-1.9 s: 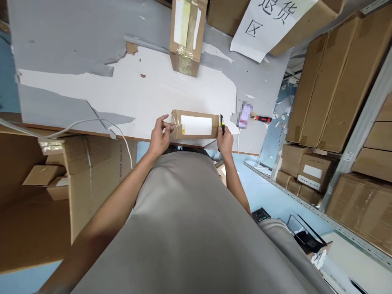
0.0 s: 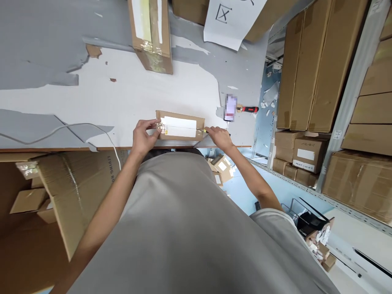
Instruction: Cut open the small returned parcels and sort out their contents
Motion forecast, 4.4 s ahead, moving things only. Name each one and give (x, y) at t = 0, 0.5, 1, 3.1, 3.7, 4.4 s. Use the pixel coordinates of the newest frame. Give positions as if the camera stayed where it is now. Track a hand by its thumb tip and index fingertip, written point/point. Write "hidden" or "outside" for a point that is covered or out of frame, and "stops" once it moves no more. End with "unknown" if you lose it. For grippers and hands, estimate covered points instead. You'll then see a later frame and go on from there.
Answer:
black and yellow utility knife: (206, 131) (210, 130) (209, 127) hidden (207, 138) (198, 128)
left hand: (161, 129)/(160, 121) (154, 128)/(150, 120) (160, 131)/(155, 124) (160, 121)/(164, 121) (190, 132)/(195, 126) (192, 130)/(195, 129)

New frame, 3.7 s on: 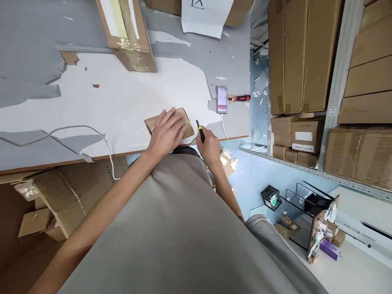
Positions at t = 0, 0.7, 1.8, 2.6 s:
small cardboard parcel with white label: (170, 125) (168, 125) (169, 128) (151, 130)
black and yellow utility knife: (201, 132) (190, 123) (199, 138) (187, 127)
left hand: (182, 127)/(187, 122) (185, 126)/(187, 124) (182, 131)/(183, 126) (147, 135)/(143, 134)
right hand: (200, 134)/(197, 129) (192, 129)/(189, 126) (194, 135)/(191, 138) (181, 120)/(186, 127)

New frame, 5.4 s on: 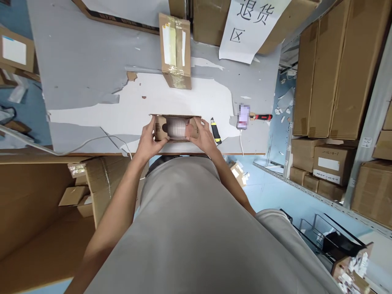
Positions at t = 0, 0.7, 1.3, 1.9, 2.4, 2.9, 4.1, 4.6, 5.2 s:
small cardboard parcel with white label: (177, 128) (177, 127) (180, 131) (181, 131) (180, 131) (172, 145) stops
flat pink packet with colorful picture: (190, 130) (190, 130) (190, 130) (193, 128) (185, 130) (180, 117) (187, 104) (180, 121) (185, 107)
left hand: (172, 140)/(156, 115) (175, 143)/(156, 112) (172, 130)/(168, 125) (196, 137)/(192, 135) (184, 131)/(178, 136) (171, 140)/(170, 141) (179, 142)/(184, 135) (158, 133)/(165, 123) (176, 132)/(182, 128)
right hand: (186, 137)/(190, 118) (194, 136)/(191, 118) (203, 138)/(205, 119) (204, 138)/(205, 121) (202, 138)/(202, 123) (193, 128)/(191, 129) (176, 118)/(181, 118) (184, 136)/(181, 120) (169, 127)/(177, 114)

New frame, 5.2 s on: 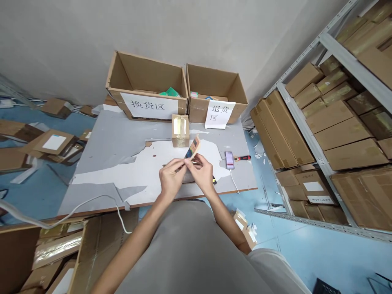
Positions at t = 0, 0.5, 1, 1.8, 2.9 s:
flat pink packet with colorful picture: (192, 149) (189, 155) (190, 151) (187, 148) (184, 161)
left hand: (188, 162)/(191, 161) (180, 153)/(176, 150) (179, 150)/(177, 153) (176, 148)/(175, 147) (179, 160)/(178, 159)
right hand: (185, 159)/(187, 154) (196, 156)/(193, 156) (198, 150)/(200, 152) (199, 148)/(196, 147) (188, 163)/(190, 163)

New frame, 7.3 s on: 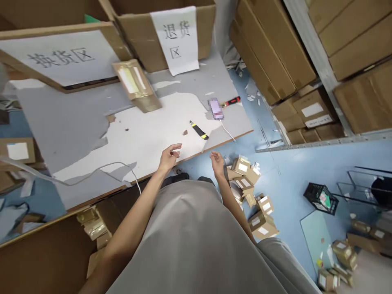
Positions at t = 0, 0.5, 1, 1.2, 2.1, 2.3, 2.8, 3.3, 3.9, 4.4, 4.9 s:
small cardboard parcel with yellowish tape: (137, 85) (137, 85) (137, 86) (150, 106) (162, 140) (162, 140) (160, 137) (163, 139) (163, 141) (172, 136) (177, 133)
left hand: (180, 152)/(181, 146) (141, 124)/(130, 112) (144, 113)/(130, 102) (144, 131)/(133, 122) (158, 159)/(151, 151) (159, 161)/(153, 154) (149, 151)/(147, 150) (153, 159)/(152, 157) (145, 147)/(145, 150) (158, 137)/(158, 139) (173, 132)/(171, 132)
right hand: (211, 154)/(211, 153) (159, 111)/(163, 111) unknown

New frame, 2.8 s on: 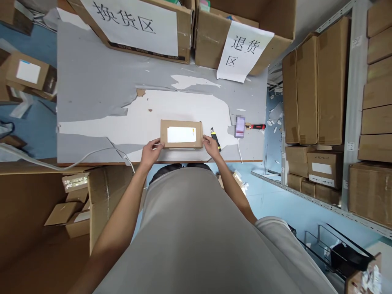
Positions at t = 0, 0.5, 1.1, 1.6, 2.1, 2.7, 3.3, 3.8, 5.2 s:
small cardboard parcel with yellowish tape: (181, 134) (182, 137) (183, 141) (194, 140) (200, 140) (186, 140) (169, 139) (180, 140) (187, 140)
black and yellow utility knife: (215, 139) (215, 139) (215, 139) (215, 139) (215, 139) (215, 139) (215, 139) (215, 139) (209, 133)
left hand: (165, 143)/(163, 140) (165, 152)/(164, 148) (163, 139)/(162, 140) (183, 141)/(181, 139) (199, 142)/(196, 139) (166, 136)/(164, 138) (141, 138)/(143, 141) (160, 138)/(159, 140) (170, 142)/(171, 135)
right hand: (200, 138)/(200, 138) (199, 150)/(199, 148) (201, 137)/(203, 141) (213, 139)/(213, 142) (216, 143)/(217, 145) (202, 142)/(205, 142) (159, 138)/(165, 139) (195, 138)/(201, 141) (201, 134)/(199, 129)

